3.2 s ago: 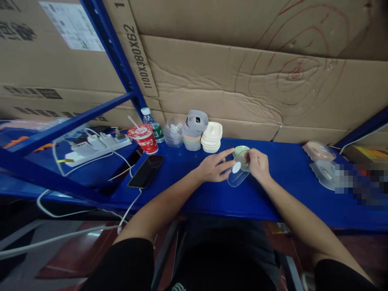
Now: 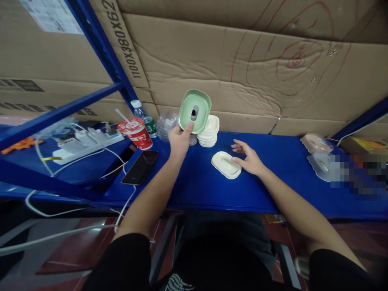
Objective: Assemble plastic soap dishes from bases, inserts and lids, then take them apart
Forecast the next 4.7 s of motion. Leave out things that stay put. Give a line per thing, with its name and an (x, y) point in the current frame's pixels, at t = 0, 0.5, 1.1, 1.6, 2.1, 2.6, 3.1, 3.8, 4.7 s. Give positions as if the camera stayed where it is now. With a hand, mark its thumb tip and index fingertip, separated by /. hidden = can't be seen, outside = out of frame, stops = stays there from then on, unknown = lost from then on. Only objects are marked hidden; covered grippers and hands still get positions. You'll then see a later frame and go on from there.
green soap dish shell: (195, 112) (201, 105) (190, 107) stops
gray soap dish shell: (322, 166) (322, 166) (322, 166) (322, 166) (322, 166) (322, 166) (334, 169) (220, 164) (224, 163)
cream soap dish insert: (226, 165) (226, 165) (226, 165) (226, 165) (232, 143) (209, 121) stops
clear plastic lid: (323, 164) (323, 164) (323, 164) (323, 164) (323, 164) (323, 164) (336, 167) (220, 162) (155, 105)
left hand: (194, 120)/(190, 131) (195, 112)/(196, 126) (198, 128)/(181, 115) (198, 129)/(179, 115) (198, 129)/(177, 116) (198, 130)/(179, 116) (199, 129)/(179, 115) (215, 140)/(215, 137) (150, 117)/(146, 111)
right hand: (231, 159)/(233, 140) (200, 132)/(198, 117) (190, 119)/(194, 102) (220, 152)/(219, 138) (238, 157)/(236, 153) (208, 130)/(210, 119) (295, 150)/(312, 142) (222, 177)/(217, 155) (236, 146)/(237, 138)

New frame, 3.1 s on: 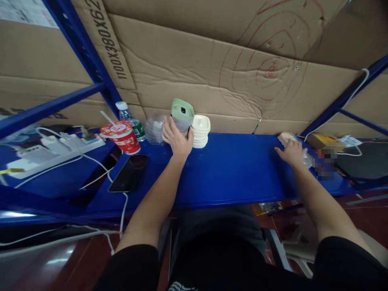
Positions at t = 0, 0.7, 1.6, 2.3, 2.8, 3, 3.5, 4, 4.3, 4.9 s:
gray soap dish shell: (305, 160) (214, 162) (217, 162) (216, 160) (221, 148) (219, 142) (214, 125) (187, 107) stops
cream soap dish insert: hidden hidden hidden hidden (220, 162) (220, 162) (220, 162) (217, 162) (223, 156) (211, 117)
clear plastic lid: (306, 158) (214, 160) (146, 108) (159, 127) stops
left hand: (192, 131)/(171, 118) (208, 141)/(208, 138) (141, 120)/(135, 114) (178, 126)/(177, 125) (213, 152)/(211, 144) (211, 143)/(206, 136) (213, 142)/(204, 124) (197, 115)/(177, 97) (198, 123)/(178, 103) (194, 135)/(179, 119)
right hand: (275, 147)/(287, 140) (216, 175)/(210, 155) (228, 145)/(227, 138) (221, 175)/(214, 150) (236, 146)/(228, 140) (238, 140)/(232, 137) (243, 133)/(234, 130) (230, 170)/(221, 162) (231, 166)/(229, 163) (212, 129)/(210, 128)

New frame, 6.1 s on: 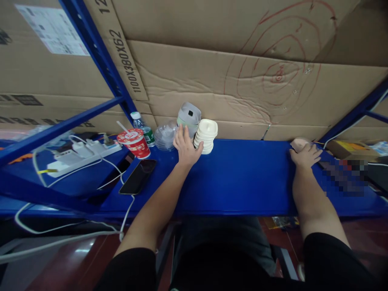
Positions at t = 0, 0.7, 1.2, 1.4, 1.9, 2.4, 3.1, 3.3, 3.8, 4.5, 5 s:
pink soap dish shell: (301, 145) (260, 149) (227, 160) (227, 160) (227, 161) (227, 161) (227, 161) (227, 161) (226, 159) (225, 159) (216, 147)
clear plastic lid: (301, 144) (260, 147) (227, 156) (227, 152) (217, 142) (159, 120) (166, 127) (165, 136) stops
left hand: (203, 141)/(186, 126) (204, 141)/(186, 126) (214, 149)/(204, 132) (221, 155)/(217, 140) (198, 144)/(199, 135) (158, 128)/(145, 122) (164, 130)/(155, 119) (162, 131)/(155, 120) (194, 140)/(195, 136) (217, 176)/(218, 147) (208, 144)/(204, 144)
right hand: (291, 150)/(307, 143) (259, 152)/(265, 147) (232, 163)/(228, 153) (235, 154)/(233, 148) (246, 145)/(237, 146) (238, 147)/(235, 147) (232, 152)/(232, 145) (232, 153)/(232, 144) (226, 171)/(225, 148) (227, 166)/(227, 144) (234, 153)/(228, 143)

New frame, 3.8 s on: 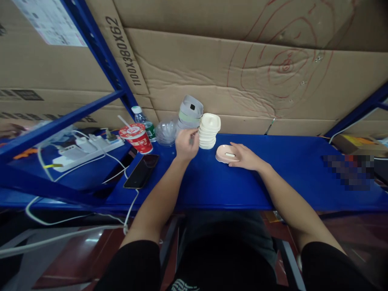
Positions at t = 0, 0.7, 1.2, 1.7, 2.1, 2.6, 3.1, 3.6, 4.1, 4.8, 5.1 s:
pink soap dish shell: (229, 154) (228, 153) (219, 142) (229, 147) (206, 120) (193, 101) stops
cream soap dish insert: hidden (230, 169) (230, 169) (230, 169) (230, 169) (230, 169) (230, 169) (231, 169) (233, 155) (226, 138) (219, 120)
left hand: (197, 134)/(198, 131) (220, 170)/(220, 142) (211, 139)/(206, 139) (227, 163)/(222, 131) (213, 134)/(194, 106) (205, 112)/(180, 89) (207, 115)/(185, 94) (226, 158)/(226, 152) (235, 179)/(231, 145) (226, 153)/(214, 129) (226, 151)/(213, 128)
right hand: (228, 166)/(228, 143) (229, 161)/(230, 138) (237, 148)/(231, 138) (241, 138)/(240, 146) (246, 135)/(241, 141) (241, 139)/(240, 142) (238, 143)/(237, 143) (231, 162)/(230, 159) (240, 150)/(240, 152) (229, 152)/(230, 142) (220, 130)/(222, 125)

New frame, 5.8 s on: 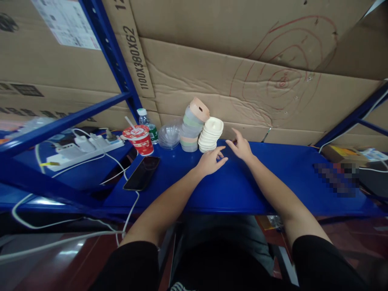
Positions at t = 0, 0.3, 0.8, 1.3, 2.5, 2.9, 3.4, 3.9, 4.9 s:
pink soap dish shell: (199, 109) (199, 109) (199, 109) (199, 109) (199, 109) (201, 108) (200, 108) (232, 144) (228, 160)
cream soap dish insert: (213, 126) (213, 126) (213, 126) (215, 126) (235, 161) (235, 161) (231, 165) (241, 166) (241, 166)
left hand: (226, 159)/(226, 148) (224, 168)/(222, 159) (221, 166)/(219, 158) (221, 167)/(220, 159) (220, 164)/(219, 156) (214, 127)/(203, 111) (210, 117)/(202, 108) (225, 142)/(218, 142) (219, 155)/(216, 161)
right hand: (226, 142)/(231, 129) (238, 149)/(238, 148) (230, 144)/(228, 143) (216, 137)/(215, 132) (235, 155)/(235, 151) (237, 156)/(238, 152) (234, 160)/(234, 156) (240, 151)/(245, 135) (237, 155)/(241, 165)

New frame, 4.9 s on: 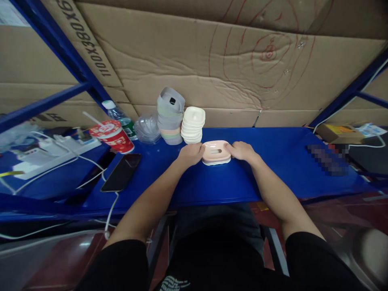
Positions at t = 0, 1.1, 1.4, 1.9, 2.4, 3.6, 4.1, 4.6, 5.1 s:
pink soap dish shell: (216, 150) (214, 155) (214, 155) (214, 155) (214, 155) (214, 155) (214, 155) (217, 154) (225, 145)
clear plastic lid: (147, 128) (147, 122) (146, 122) (140, 113) (187, 125) (216, 150) (216, 152) (217, 151) (226, 142)
left hand: (205, 146)/(203, 152) (157, 126)/(152, 117) (154, 121)/(151, 114) (121, 114)/(120, 108) (159, 129)/(158, 119) (216, 166)/(216, 143) (214, 168)/(216, 144) unknown
right hand: (224, 144)/(230, 154) (221, 147)/(228, 155) (221, 147)/(228, 155) (220, 148)/(228, 156) (222, 136)/(216, 144) (222, 142)/(219, 143) (219, 144)/(218, 146) (220, 144)/(220, 145) (226, 152)/(225, 138)

